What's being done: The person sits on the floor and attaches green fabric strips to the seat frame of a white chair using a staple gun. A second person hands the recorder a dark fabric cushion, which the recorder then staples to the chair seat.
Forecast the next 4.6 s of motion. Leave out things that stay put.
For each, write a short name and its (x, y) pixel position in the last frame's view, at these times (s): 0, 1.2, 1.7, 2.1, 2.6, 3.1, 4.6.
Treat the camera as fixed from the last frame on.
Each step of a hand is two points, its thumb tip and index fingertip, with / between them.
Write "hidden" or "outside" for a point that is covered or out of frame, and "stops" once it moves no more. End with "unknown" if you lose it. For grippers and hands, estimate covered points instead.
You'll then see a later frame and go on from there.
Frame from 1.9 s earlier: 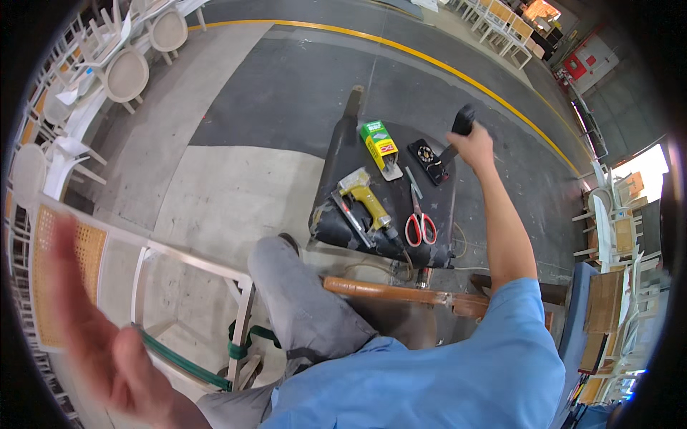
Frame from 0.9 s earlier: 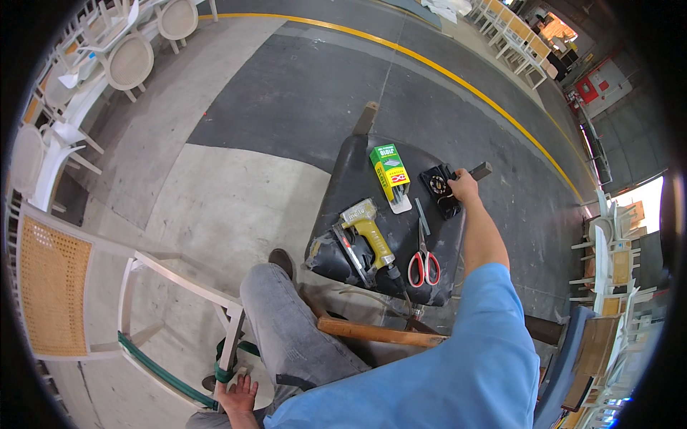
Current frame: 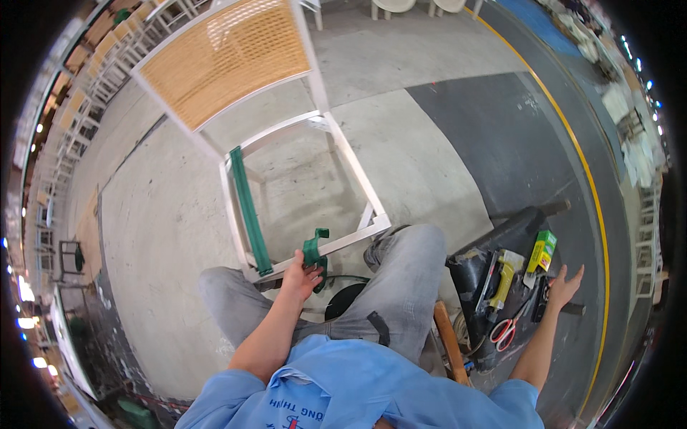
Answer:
green webbing strap: (313, 253) (340, 236) (320, 232) (350, 236) (335, 248) (322, 238) (327, 192)
left hand: (297, 246)/(313, 256) (317, 282)/(327, 289) (322, 208)/(332, 210) (364, 263)/(371, 257) (329, 221)/(333, 226) (326, 217)/(326, 216) (316, 138)/(313, 135)
right hand: (566, 266)/(583, 263) (342, 237)/(341, 211) (359, 277)/(359, 242) (356, 226)/(352, 229) (350, 227)/(348, 219) (338, 219)/(337, 212) (324, 151)/(323, 139)

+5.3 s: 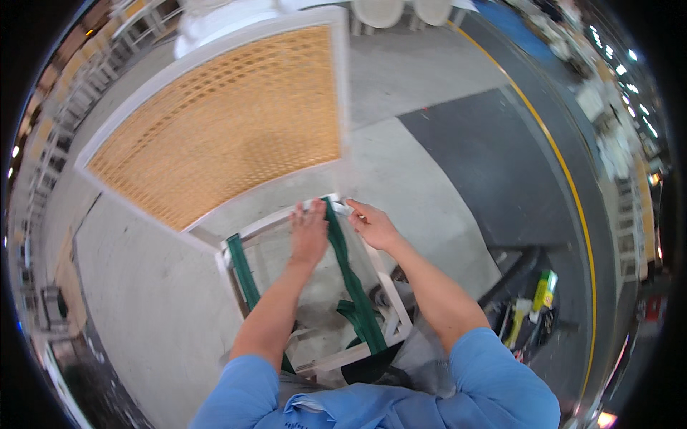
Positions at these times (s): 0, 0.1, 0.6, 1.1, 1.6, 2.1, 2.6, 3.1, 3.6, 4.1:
yellow pneumatic staple gun: (516, 322) (516, 322) (513, 313) (512, 281) (343, 215) (342, 214) (339, 213) (337, 216) (333, 218) (339, 217)
left hand: (325, 223)/(321, 200) (311, 225)/(306, 203) (313, 221)/(308, 198) (324, 222)/(318, 201) (325, 221)/(322, 202) (325, 221)/(324, 202) (328, 229)/(321, 222) (332, 227)/(330, 228) (331, 227)/(331, 227) (341, 231)/(342, 233)
right hand: (349, 216)/(346, 203) (393, 226)/(389, 219) (505, 316)/(512, 313) (500, 281)/(502, 267) (325, 204)/(334, 209) (325, 202)/(335, 206) (325, 199)/(331, 207) (323, 205)/(330, 212) (319, 209)/(326, 215) (324, 207)/(331, 212)

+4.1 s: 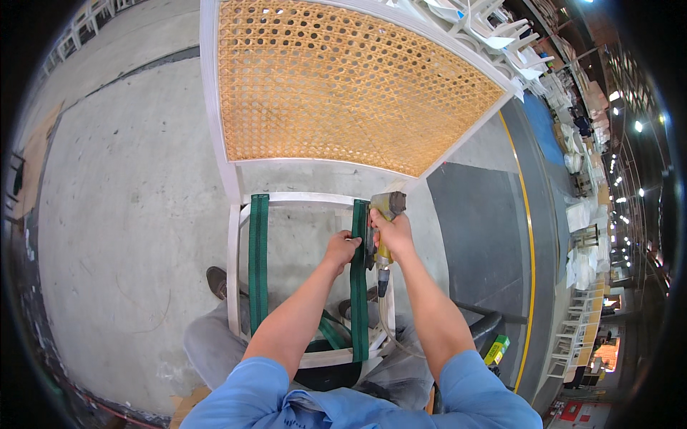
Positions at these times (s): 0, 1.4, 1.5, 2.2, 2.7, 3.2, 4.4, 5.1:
green webbing strap: (359, 283) (358, 302) (355, 294) (375, 274) (360, 259) (372, 261) (351, 258) (328, 256)
yellow pneumatic staple gun: (383, 225) (467, 371) stops
left hand: (360, 238)/(359, 240) (330, 326)/(336, 327) (327, 321)/(334, 322) (363, 348)/(351, 346) (361, 332)/(338, 318) (367, 326)/(339, 319) (345, 321)/(337, 322) (339, 318)/(340, 319)
right hand: (371, 210)/(372, 217) (475, 357)/(478, 354) (465, 351)/(467, 346) (345, 327)/(351, 326) (342, 321)/(343, 316) (342, 325)/(341, 331) (341, 304)/(332, 300) (338, 297)/(329, 295)

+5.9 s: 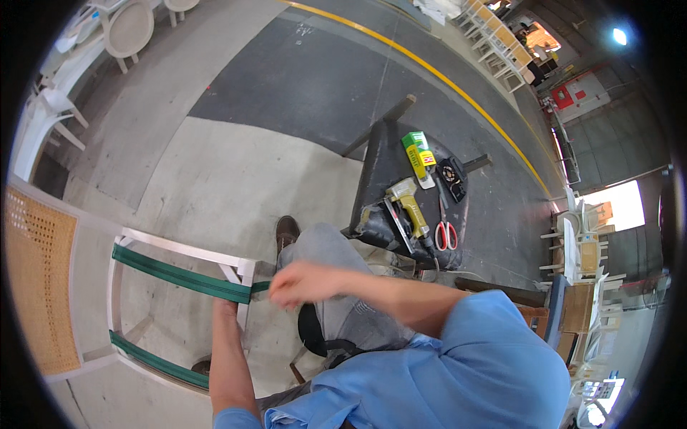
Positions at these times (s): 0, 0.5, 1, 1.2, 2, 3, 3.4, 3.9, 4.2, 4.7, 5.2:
green webbing strap: (180, 277) (181, 268) (176, 267) (180, 263) (181, 260) (169, 283) (169, 296) (157, 306) (154, 304) (155, 303) (179, 290)
yellow pneumatic staple gun: (407, 209) (421, 214) (281, 283) (253, 288) (247, 298) (256, 297) (250, 313) (233, 312) (228, 317) (223, 338) (396, 239)
left hand: (217, 261)/(227, 255) (221, 254)/(229, 246) (229, 252)/(234, 248) (241, 246)/(245, 243) (243, 247)/(248, 244) (280, 304)/(272, 294) (287, 291)/(282, 288) (210, 285)/(214, 280) (211, 284)/(213, 281) (212, 283)/(215, 278) (244, 302)/(229, 300)
right hand: (275, 298)/(277, 301) (417, 218)/(421, 206) (283, 281)/(282, 268) (258, 291)/(265, 280) (261, 296)/(266, 281) (269, 273)/(273, 265) (263, 284)/(270, 276) (253, 288)/(263, 276) (252, 289)/(260, 277) (253, 303)/(257, 290) (379, 185)/(378, 181)

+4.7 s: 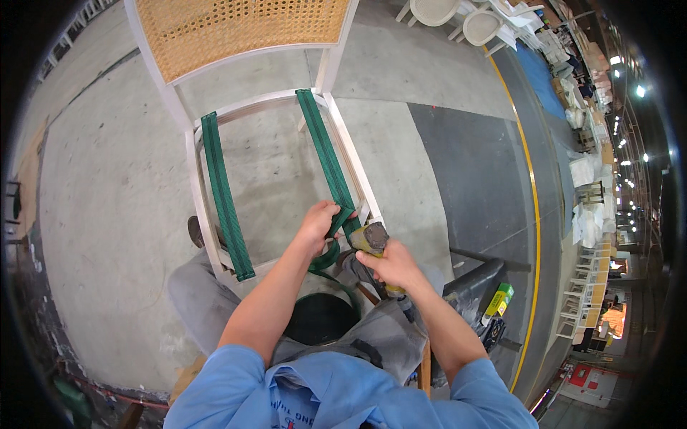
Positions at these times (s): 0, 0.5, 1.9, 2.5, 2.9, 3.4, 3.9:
green webbing strap: (330, 166) (356, 187) (365, 227) (363, 220) (366, 223) (366, 224) (344, 284)
yellow pneumatic staple gun: (374, 252) (499, 293) (475, 328) stops
red-handled scissors: hidden (480, 361) (459, 359) (417, 287) (381, 275) (378, 280) (381, 286)
left hand: (336, 208)/(341, 209) (336, 245)/(325, 231) (336, 262)/(337, 268) (327, 242)/(329, 246) (328, 246)/(331, 251) (324, 248)/(326, 253) (317, 244)/(319, 249)
right hand: (359, 256)/(365, 252) (497, 285)/(492, 283) (449, 364)/(459, 355) (406, 292)/(410, 273) (381, 276)/(373, 263) (373, 287)/(370, 268) (372, 285)/(372, 267)

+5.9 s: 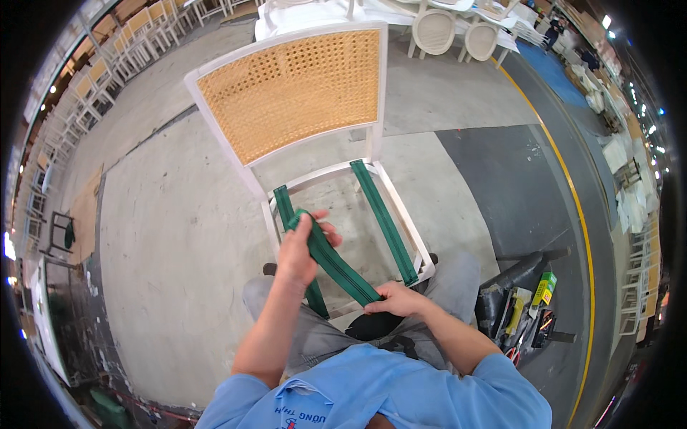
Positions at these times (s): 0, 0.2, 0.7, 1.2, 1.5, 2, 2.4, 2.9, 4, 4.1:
green webbing strap: (335, 266) (344, 261) (360, 273) (360, 282) (359, 283) (355, 268) (354, 235) (349, 231) (344, 236) (352, 234)
left hand: (303, 214)/(322, 213) (348, 252)/(363, 259) (348, 259)/(352, 258) (345, 262)/(348, 262) (350, 267)/(347, 262) (344, 238)/(340, 233) (326, 214)/(320, 200) (328, 192)/(318, 173) (321, 187)/(312, 167) (329, 186)/(320, 166)
right hand: (365, 308)/(361, 304) (362, 253)/(352, 258) (362, 253)/(363, 252) (363, 263)/(359, 255) (364, 263)/(359, 257) (354, 232)/(352, 229) (331, 171)/(331, 172) (317, 168)/(320, 167) (504, 310)/(511, 309) (511, 314)/(518, 309)

